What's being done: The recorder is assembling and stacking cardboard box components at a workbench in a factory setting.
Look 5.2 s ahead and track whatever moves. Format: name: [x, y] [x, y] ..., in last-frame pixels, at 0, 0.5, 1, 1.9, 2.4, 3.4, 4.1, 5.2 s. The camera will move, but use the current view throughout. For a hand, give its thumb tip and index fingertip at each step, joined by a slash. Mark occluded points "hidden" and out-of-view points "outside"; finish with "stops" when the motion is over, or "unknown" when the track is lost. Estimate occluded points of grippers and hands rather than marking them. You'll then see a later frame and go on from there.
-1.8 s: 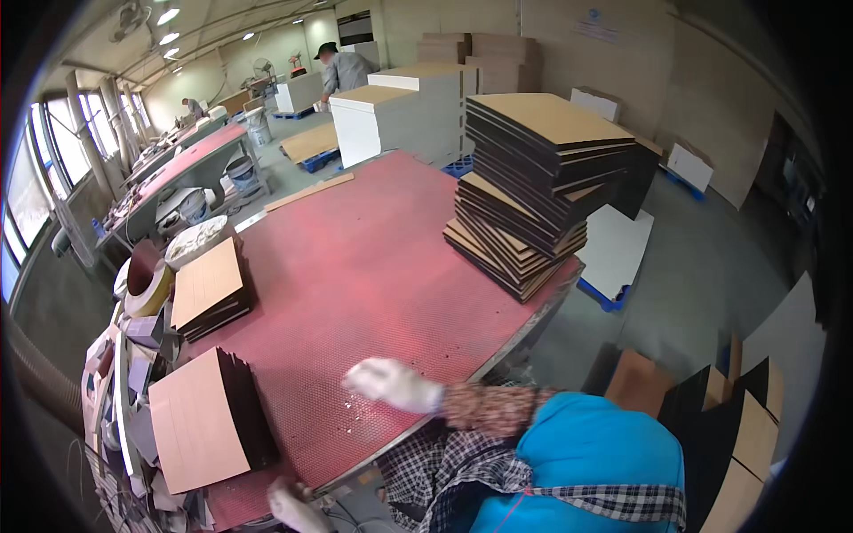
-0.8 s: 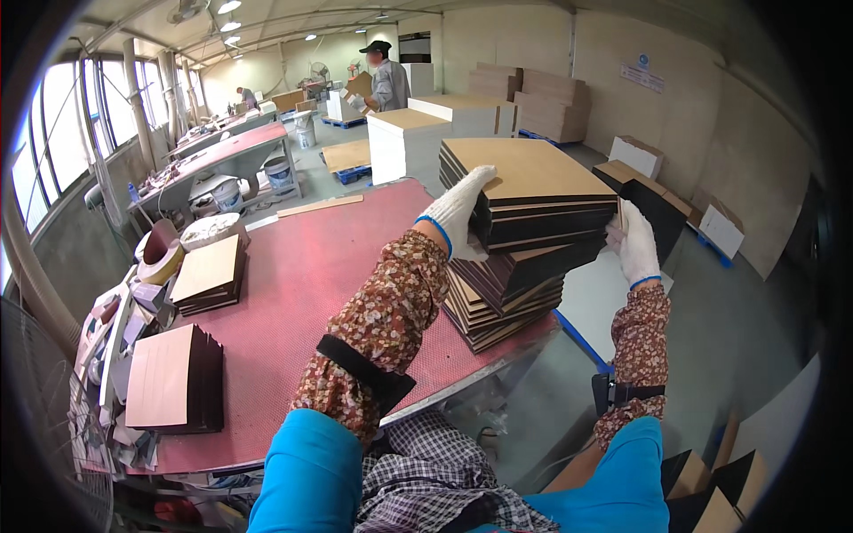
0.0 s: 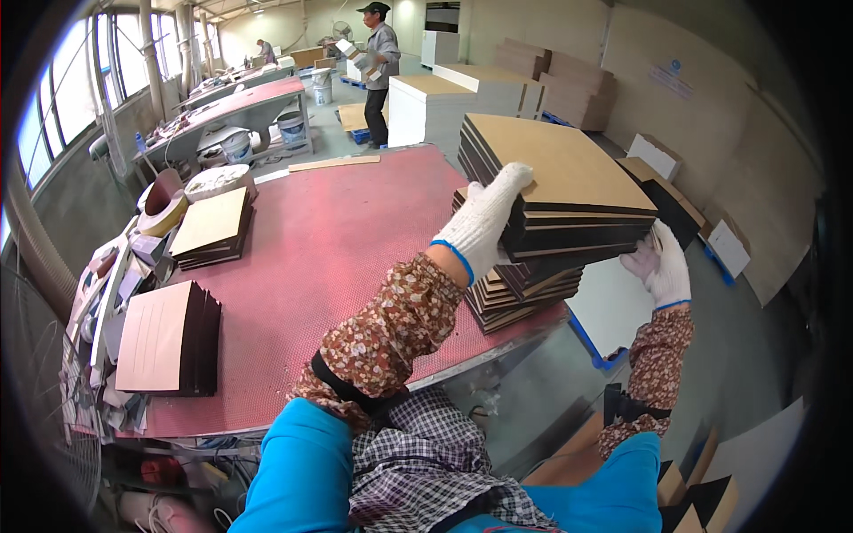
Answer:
stack of tan boards with black edges: [557, 189] [553, 186] [380, 292] [372, 312] [360, 318] stops
tan grooved board: [557, 165] [551, 165] [380, 282] [375, 306] [365, 312] stops
small white sanding block: hidden hidden hidden [467, 324] [424, 332] [386, 258] [409, 336] [403, 328]
left hand: [522, 177]/[524, 184] [486, 154]/[502, 162] [291, 319]/[309, 314] [335, 311]/[310, 304] [326, 313]/[298, 295] stops
right hand: [655, 221]/[640, 221] [646, 212]/[630, 214] [508, 296]/[505, 290] [467, 309]/[467, 320] [419, 329]/[430, 330] [380, 261]/[389, 258] [409, 345]/[410, 335] [403, 333]/[404, 328]

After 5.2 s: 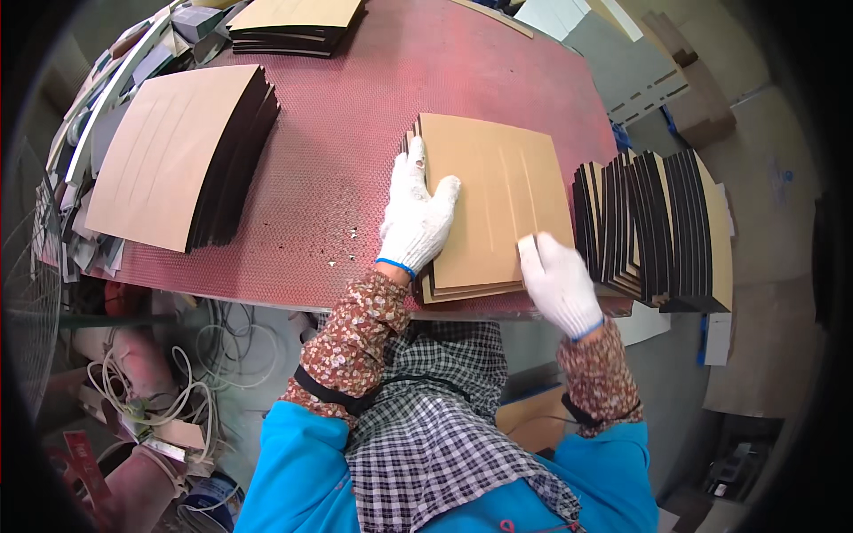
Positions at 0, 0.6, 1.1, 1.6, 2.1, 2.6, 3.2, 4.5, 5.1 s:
tan grooved board: [493, 203] [493, 203] [493, 203] [493, 203] [466, 207] [277, 157] [169, 148] stops
small white sanding block: [528, 248] [502, 209] [490, 149] [532, 248] [536, 261] [405, 232] [197, 235] [544, 261] [525, 171]
left hand: [448, 185]/[410, 145] [452, 185]/[414, 145] [450, 186]/[412, 146] [449, 182]/[415, 143] [395, 220]/[372, 191] [171, 183]/[171, 166] [111, 173]/[105, 170] [444, 182]/[409, 138] [447, 187]/[413, 139]
right hand: [527, 255]/[527, 248] [499, 218]/[503, 214] [484, 153]/[492, 154] [535, 252]/[540, 256] [544, 256]/[541, 262] [419, 223]/[407, 213] [188, 220]/[197, 204] [542, 259]/[549, 264] [524, 172]/[528, 177]

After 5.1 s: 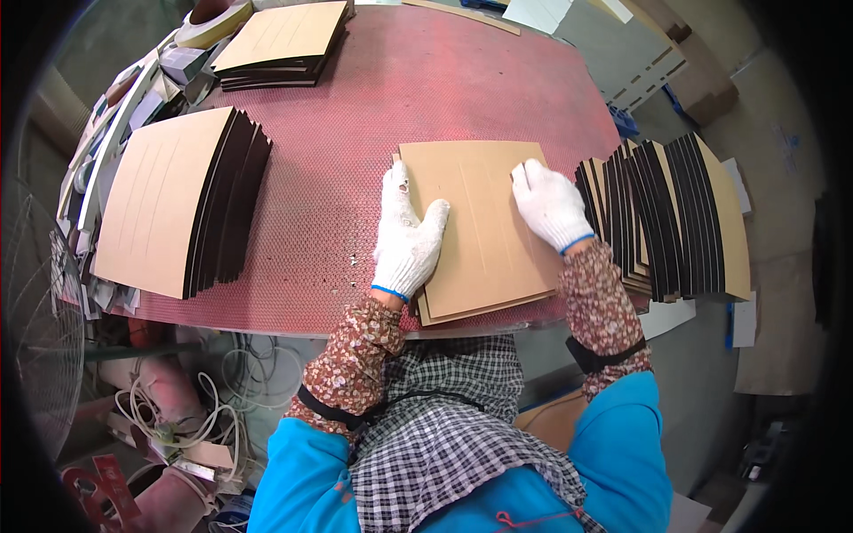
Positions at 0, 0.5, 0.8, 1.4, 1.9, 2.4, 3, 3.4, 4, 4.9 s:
tan grooved board: [480, 227] [480, 227] [480, 227] [480, 227] [480, 227] [480, 227] [480, 227] [480, 227] [474, 231] [165, 222]
small white sanding block: [520, 176] [535, 216] [535, 277] [498, 167] [521, 248] [500, 255] [477, 171] [505, 281] [544, 279] [223, 311]
left hand: [439, 204]/[401, 160] [443, 201]/[401, 161] [439, 200]/[399, 161] [444, 203]/[402, 165] [444, 198]/[401, 160] [446, 200]/[402, 163] [446, 201]/[401, 165] [444, 194]/[402, 158] [403, 254]/[379, 226] [111, 260]/[118, 262]
right hand: [518, 178]/[524, 181] [534, 215]/[539, 219] [534, 276]/[543, 281] [497, 170]/[503, 170] [522, 257]/[523, 248] [497, 262]/[500, 254] [472, 172]/[483, 174] [507, 284]/[511, 278] [548, 274]/[549, 284] [217, 307]/[214, 288]

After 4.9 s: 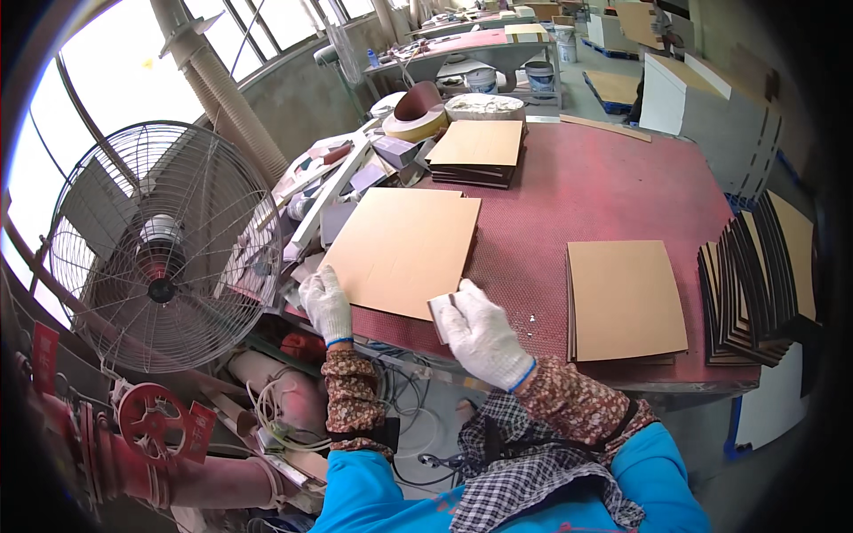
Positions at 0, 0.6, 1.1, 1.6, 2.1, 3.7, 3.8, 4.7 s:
tan grooved board: [400, 253] [392, 236] stops
small white sanding block: [441, 314] [417, 287] [597, 324] [662, 341] [649, 280] [630, 265] [632, 269] [620, 290]
left hand: [325, 270]/[325, 277] [303, 249]/[323, 246] [446, 293]/[449, 269] [590, 275]/[561, 254] stops
right hand: [440, 308]/[438, 300] [421, 299]/[415, 275] [595, 324]/[599, 328] [661, 341]/[666, 345] [646, 282]/[654, 284] [630, 265]/[637, 267] [631, 269]/[638, 271] [618, 297]/[624, 297]

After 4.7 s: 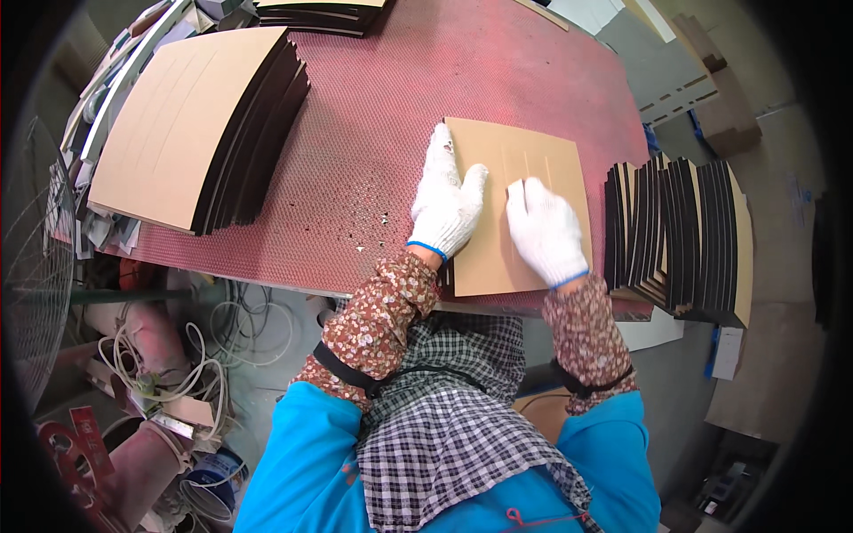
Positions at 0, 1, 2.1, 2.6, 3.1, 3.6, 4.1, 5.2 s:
tan grooved board: [509, 204] [509, 204] [276, 163] [181, 123] [176, 116] stops
small white sanding block: [516, 192] [546, 263] [408, 268] [211, 231] [248, 214] [560, 266] [556, 262] [556, 272]
right hand: [512, 200]/[519, 200] [549, 276]/[550, 269] [421, 249]/[406, 250] [204, 226]/[215, 202] [246, 218]/[254, 206] [559, 268]/[562, 268] [550, 265]/[558, 265] [552, 271]/[559, 275]

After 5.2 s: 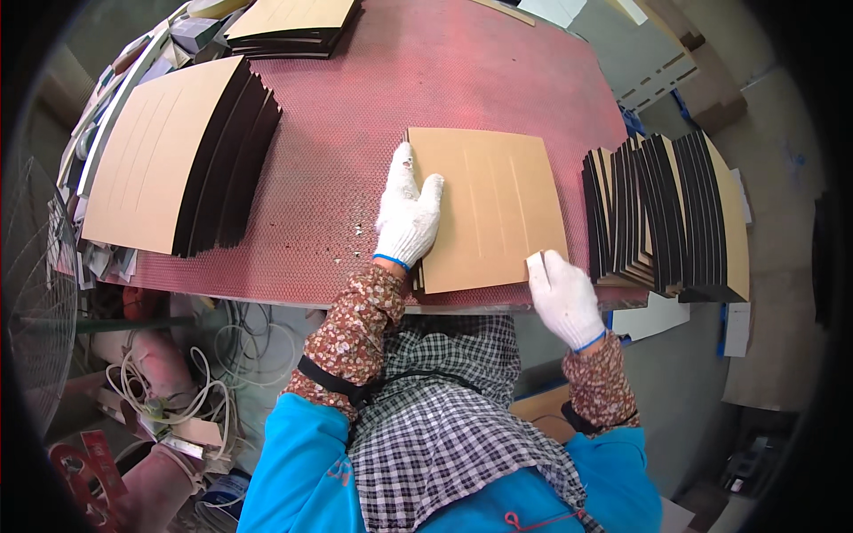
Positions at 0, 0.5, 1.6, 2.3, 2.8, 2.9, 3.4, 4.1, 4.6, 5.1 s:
tan grooved board: [486, 207] [486, 207] [486, 207] [486, 207] [486, 207] [486, 207] [475, 214] [196, 181] [156, 152] [139, 157]
small white sanding block: [536, 265] [508, 213] [496, 263] [478, 157] [498, 263] [520, 252] [532, 268] [303, 279] [172, 245] [339, 241]
left hand: [437, 179]/[405, 147] [437, 181]/[402, 149] [439, 177]/[406, 146] [448, 178]/[414, 145] [439, 173]/[406, 142] [430, 181]/[402, 151] [392, 231]/[385, 210] [95, 222]/[122, 236] [82, 203]/[99, 196] [111, 251]/[102, 218]
right hand: [531, 264]/[539, 268] [505, 221]/[512, 218] [494, 271]/[499, 266] [477, 161]/[486, 162] [499, 259]/[509, 261] [516, 258]/[523, 257] [541, 266]/[541, 273] [307, 265]/[302, 253] [167, 243]/[178, 229] [343, 239]/[349, 249]

